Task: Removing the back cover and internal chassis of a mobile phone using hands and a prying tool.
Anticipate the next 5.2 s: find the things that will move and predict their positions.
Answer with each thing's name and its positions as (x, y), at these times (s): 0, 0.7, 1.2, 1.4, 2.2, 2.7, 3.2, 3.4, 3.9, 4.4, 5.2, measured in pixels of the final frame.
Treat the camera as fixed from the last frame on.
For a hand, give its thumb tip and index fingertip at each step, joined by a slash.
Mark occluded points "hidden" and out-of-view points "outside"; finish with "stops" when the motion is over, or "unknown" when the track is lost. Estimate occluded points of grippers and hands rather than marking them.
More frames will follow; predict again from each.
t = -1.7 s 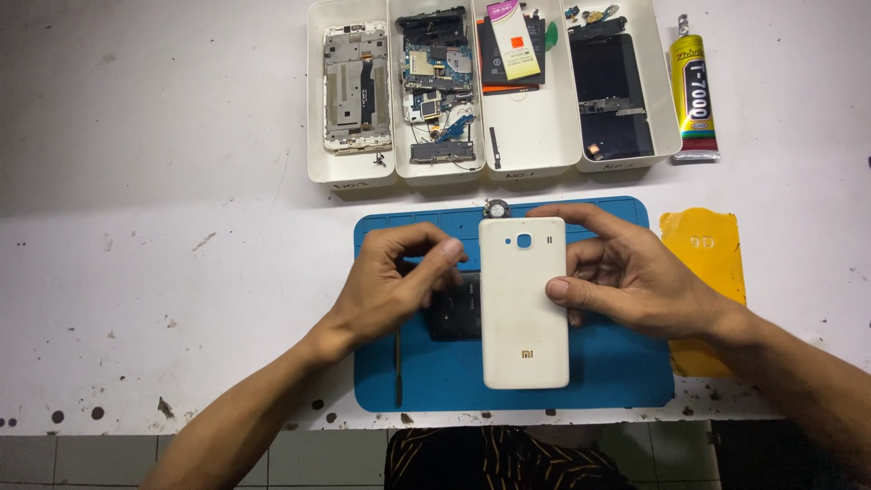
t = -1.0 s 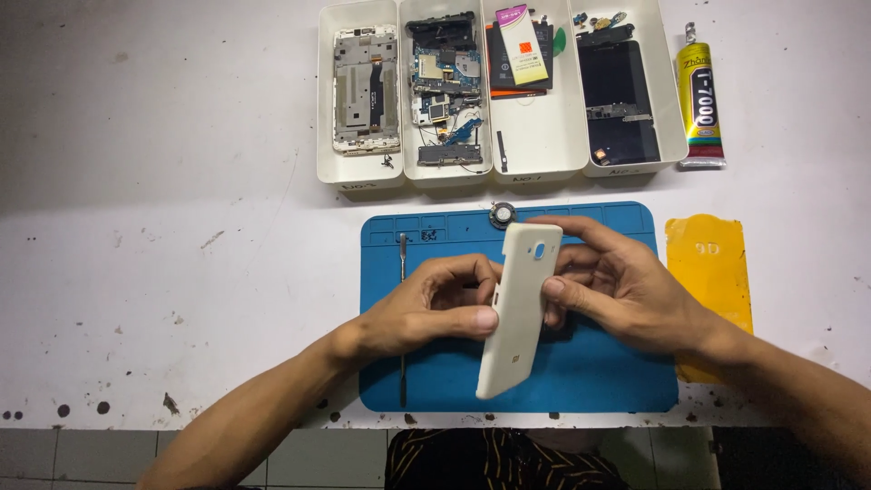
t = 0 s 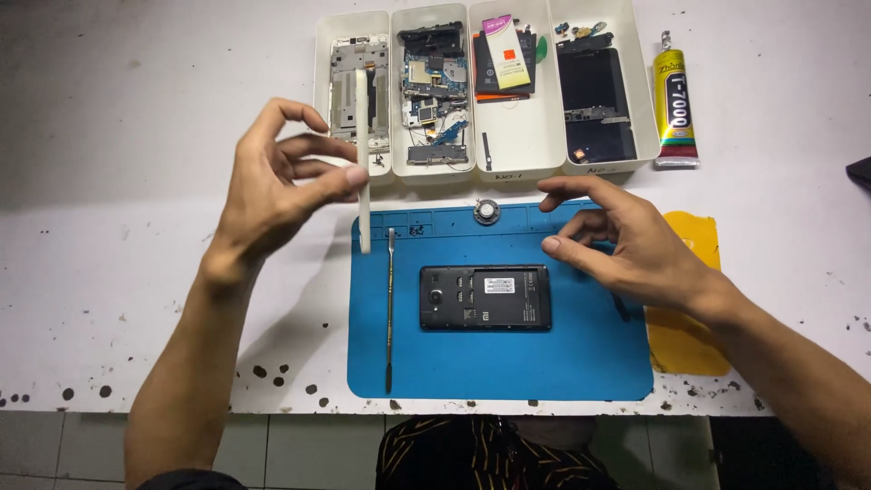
white phone back cover: (363, 161) (344, 78) (364, 90) (364, 90) (361, 92) (351, 93) stops
left hand: (358, 177)/(325, 126) (367, 70)/(317, 45) (383, 85)/(339, 77) (383, 87)/(341, 79) (378, 76)/(344, 77) (457, 332)/(448, 252) (461, 324)/(456, 261) (464, 325)/(464, 249) (462, 314)/(468, 288) (446, 298)/(460, 274) (442, 301)/(457, 280)
right hand: (551, 249)/(544, 181) (550, 245)/(537, 189) (548, 250)/(535, 197) (548, 255)/(531, 213) (541, 283)/(522, 245) (534, 336)/(513, 240) (521, 293)/(515, 253) (520, 301)/(514, 274) (519, 312)/(512, 293) (530, 316)/(512, 282) (535, 296)/(518, 278)

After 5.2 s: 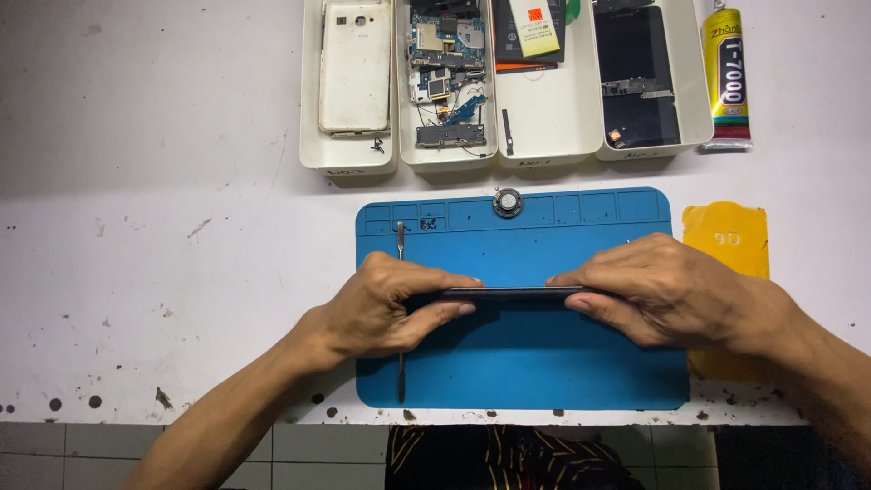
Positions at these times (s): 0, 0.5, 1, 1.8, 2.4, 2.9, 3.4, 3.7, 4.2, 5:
black phone body: (517, 295) (518, 295) (522, 298) (520, 302) (512, 308) (513, 315) (519, 310) (519, 304) (515, 310) (523, 297)
left hand: (465, 313)/(482, 289) (466, 314)/(481, 285) (468, 314)/(480, 288) (445, 318)/(461, 296) (455, 300)/(471, 277) (451, 298)/(471, 282) (455, 304)/(471, 288) (457, 307)/(470, 289) (442, 306)/(455, 298) (456, 312)/(446, 294)
right hand: (571, 308)/(550, 286) (571, 313)/(548, 284) (570, 314)/(554, 291) (577, 318)/(565, 298) (557, 353)/(569, 331) (563, 389)/(563, 337) (566, 331)/(578, 318) (564, 326)/(575, 305) (571, 367)/(553, 303) (580, 316)/(559, 285)

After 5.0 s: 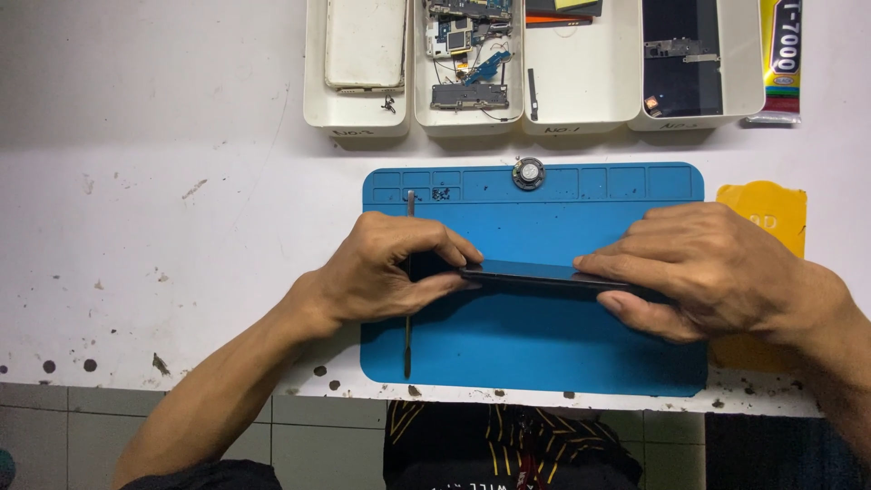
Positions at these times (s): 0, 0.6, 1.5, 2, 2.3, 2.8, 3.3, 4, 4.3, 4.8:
black phone body: (542, 276) (543, 273) (547, 271) (547, 258) (539, 252) (538, 272) (540, 271) (549, 253) (550, 255) (549, 235)
left hand: (470, 289)/(461, 269) (473, 285)/(466, 264) (472, 277)/(473, 259) (471, 272)/(484, 227) (469, 284)/(482, 215) (475, 311)/(483, 230) (477, 310)/(479, 244) (459, 248)/(477, 240) (456, 252)/(477, 240) (455, 242)/(474, 214)
right hand: (601, 298)/(581, 265) (601, 293)/(584, 265) (601, 286)/(591, 255) (601, 274)/(582, 222) (599, 305)/(574, 207) (598, 326)/(567, 225) (606, 326)/(587, 230) (617, 276)/(596, 239) (608, 268)/(594, 241) (600, 261)/(590, 215)

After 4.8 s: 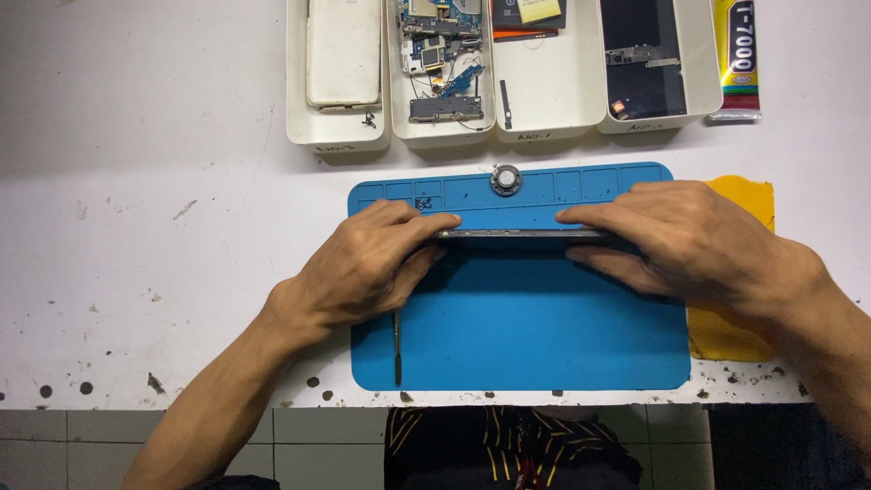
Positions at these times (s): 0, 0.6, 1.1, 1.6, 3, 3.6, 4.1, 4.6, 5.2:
black phone body: (527, 237) (525, 227) (526, 235) (529, 255) (523, 267) (525, 272) (525, 270) (526, 260) (529, 258)
left hand: (437, 249)/(454, 221) (431, 243)/(447, 213) (437, 249)/(446, 226) (438, 260)/(448, 242) (435, 268)/(441, 263) (437, 275)/(441, 265) (437, 274)/(441, 264) (442, 265)/(444, 258) (442, 263)/(451, 255)
right hand: (577, 260)/(564, 216) (578, 259)/(565, 210) (578, 258)/(568, 227) (580, 273)/(570, 242) (587, 274)/(566, 251) (577, 301)/(567, 253) (604, 270)/(565, 250) (565, 263)/(555, 256) (569, 263)/(553, 249)

